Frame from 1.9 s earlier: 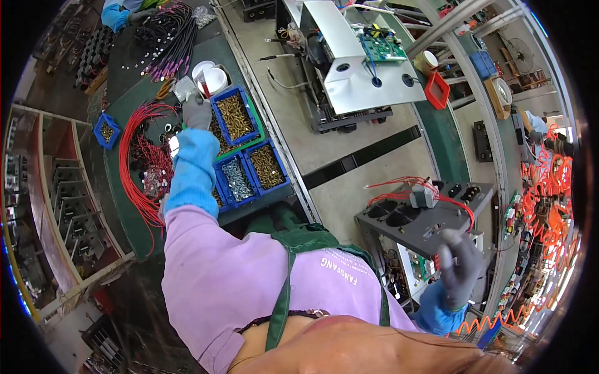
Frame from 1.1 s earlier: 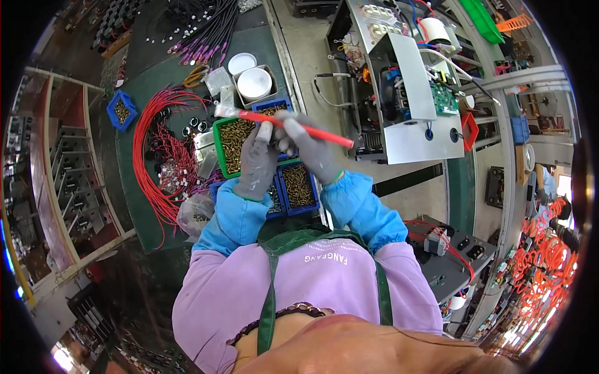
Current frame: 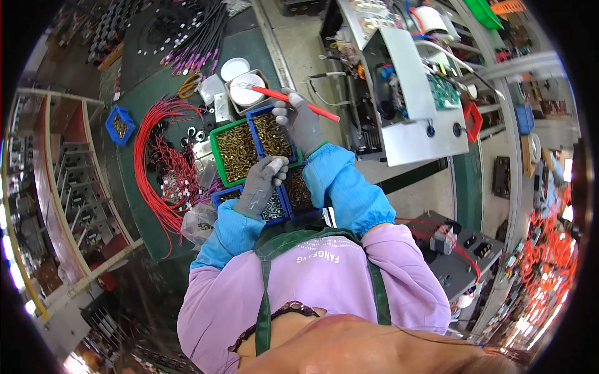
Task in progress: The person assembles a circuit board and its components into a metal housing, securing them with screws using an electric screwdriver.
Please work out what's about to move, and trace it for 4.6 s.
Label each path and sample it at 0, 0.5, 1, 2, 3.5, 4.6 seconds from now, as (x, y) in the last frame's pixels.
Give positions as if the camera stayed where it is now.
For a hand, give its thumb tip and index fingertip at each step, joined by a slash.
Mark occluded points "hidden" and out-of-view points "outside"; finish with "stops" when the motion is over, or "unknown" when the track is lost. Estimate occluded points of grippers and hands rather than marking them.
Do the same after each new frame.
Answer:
red-handled brush: (288, 99) (442, 267) (470, 305) (488, 335) (483, 275) (486, 272)
left hand: (278, 161)/(285, 162) (384, 216)/(385, 210) (439, 316)/(443, 314) (463, 261)/(464, 261) (482, 239)/(482, 239) (481, 231)/(482, 230)
right hand: (292, 96)/(283, 93) (433, 277)/(451, 248) (477, 370)/(492, 360) (480, 348)/(490, 339) (480, 271)/(476, 269) (479, 272)/(475, 273)

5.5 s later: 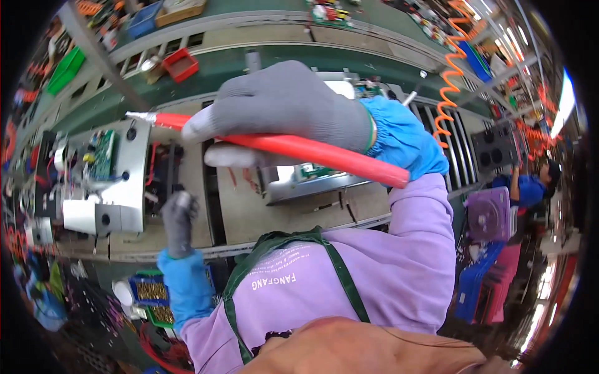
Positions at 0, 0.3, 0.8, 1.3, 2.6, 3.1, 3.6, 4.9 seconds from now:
red-handled brush: (267, 142) (99, 223) (110, 272) (128, 267) (319, 129) (429, 127) (313, 80) (364, 69)
dark rectangular module with purple terminals: hidden hidden hidden hidden hidden (295, 126) (281, 124) (321, 104)
left hand: (183, 189)/(192, 190) (220, 245)/(224, 245) (189, 272)/(194, 269) (189, 282)/(191, 278) (234, 174)/(241, 161) (274, 121)/(288, 115) (232, 125)/(241, 105) (303, 100)/(320, 83)
right hand: (238, 139)/(209, 133) (103, 250)/(88, 243) (106, 280)/(111, 281) (123, 264)/(126, 270) (362, 170)/(348, 135) (449, 156)/(438, 130) (312, 116)/(307, 105) (343, 86)/(349, 78)

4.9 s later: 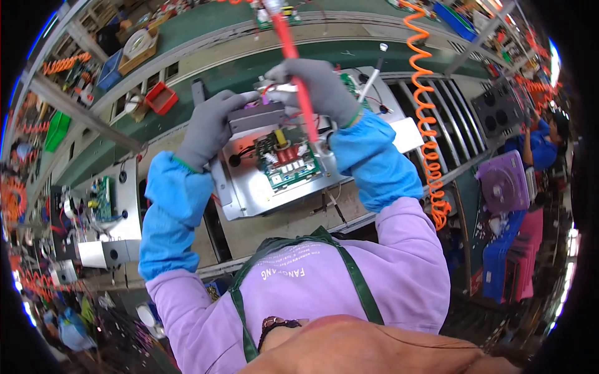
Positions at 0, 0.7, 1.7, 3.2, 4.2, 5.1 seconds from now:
red-handled brush: (294, 65) (358, 118) (334, 163) (371, 150) (358, 154) (345, 148)
dark rectangular module with purple terminals: (256, 118) (258, 109) (266, 105) stops
right hand: (278, 91)/(281, 80) (388, 113)/(365, 111) (306, 154)/(307, 143) (348, 138)/(347, 139) (348, 134)/(348, 139) (333, 143)/(334, 139)

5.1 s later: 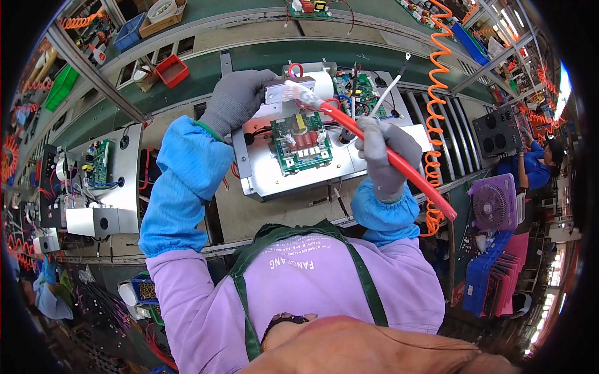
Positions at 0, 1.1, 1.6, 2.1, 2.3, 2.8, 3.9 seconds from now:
red-handled brush: (370, 138) (259, 153) (115, 328) (123, 306) (129, 300) stops
dark rectangular module with purple terminals: (288, 90) hidden hidden hidden hidden hidden (253, 126)
left hand: (264, 88)/(274, 79) (247, 176)/(261, 147) (130, 309)/(127, 301) (131, 292)/(129, 295) (137, 287)/(135, 290) (193, 326)/(190, 328) (253, 214)/(213, 159)
right hand: (360, 132)/(362, 129) (273, 188)/(267, 167) (232, 176)/(219, 161) (231, 170)/(228, 162) (227, 168)/(228, 162) (227, 165)/(226, 159) (282, 194)/(272, 186)

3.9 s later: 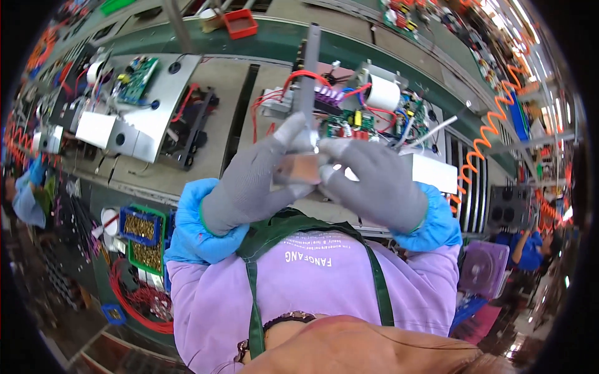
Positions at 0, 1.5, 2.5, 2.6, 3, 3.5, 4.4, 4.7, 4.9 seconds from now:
thin translucent insulating sheet: (301, 168) (315, 90) (313, 91) (312, 91) (314, 90) hidden hidden hidden hidden
left hand: (302, 185)/(294, 114) (328, 159)/(338, 149) (329, 160)/(337, 151) (329, 160)/(337, 151) (329, 159)/(339, 151) (340, 162)/(346, 150) (192, 278)/(183, 280) (185, 271)/(182, 275) (186, 279)/(183, 282)
right hand: (338, 177)/(336, 165) (333, 92)/(329, 84) (322, 90)/(324, 88) (319, 90)/(325, 89) (319, 92)/(327, 88) (339, 65)/(331, 60) (317, 127)/(294, 122) (322, 128)/(299, 124) (316, 130)/(294, 125)

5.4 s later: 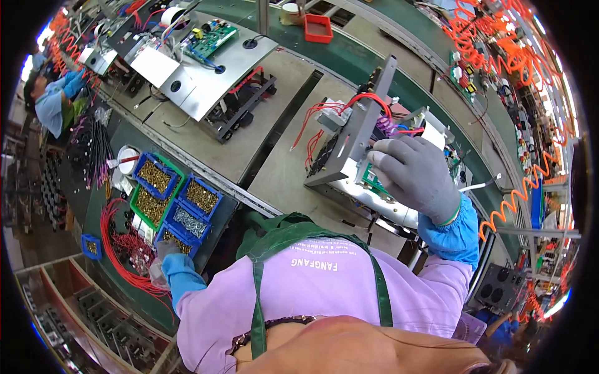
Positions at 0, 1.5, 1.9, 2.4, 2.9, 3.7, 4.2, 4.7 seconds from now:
dark rectangular module with purple terminals: (386, 129) (376, 136) (388, 135) (388, 135) (388, 135) (388, 140) (392, 147) (376, 138)
small brass screw: hidden hidden hidden (406, 99) (395, 115) hidden hidden hidden
left hand: (171, 236)/(168, 238) (396, 111)/(391, 103) (401, 112)/(398, 106) (405, 94)/(406, 89) (368, 100)/(365, 93) (401, 116)/(396, 112) (397, 120)/(393, 116) (348, 108)/(352, 90)
right hand: (386, 173)/(378, 159) (387, 140)/(388, 136) (402, 147)/(397, 132) (400, 111)/(413, 99) (400, 121)/(400, 109) (391, 137)/(399, 133) (416, 142)/(414, 132) (405, 147)/(399, 139)

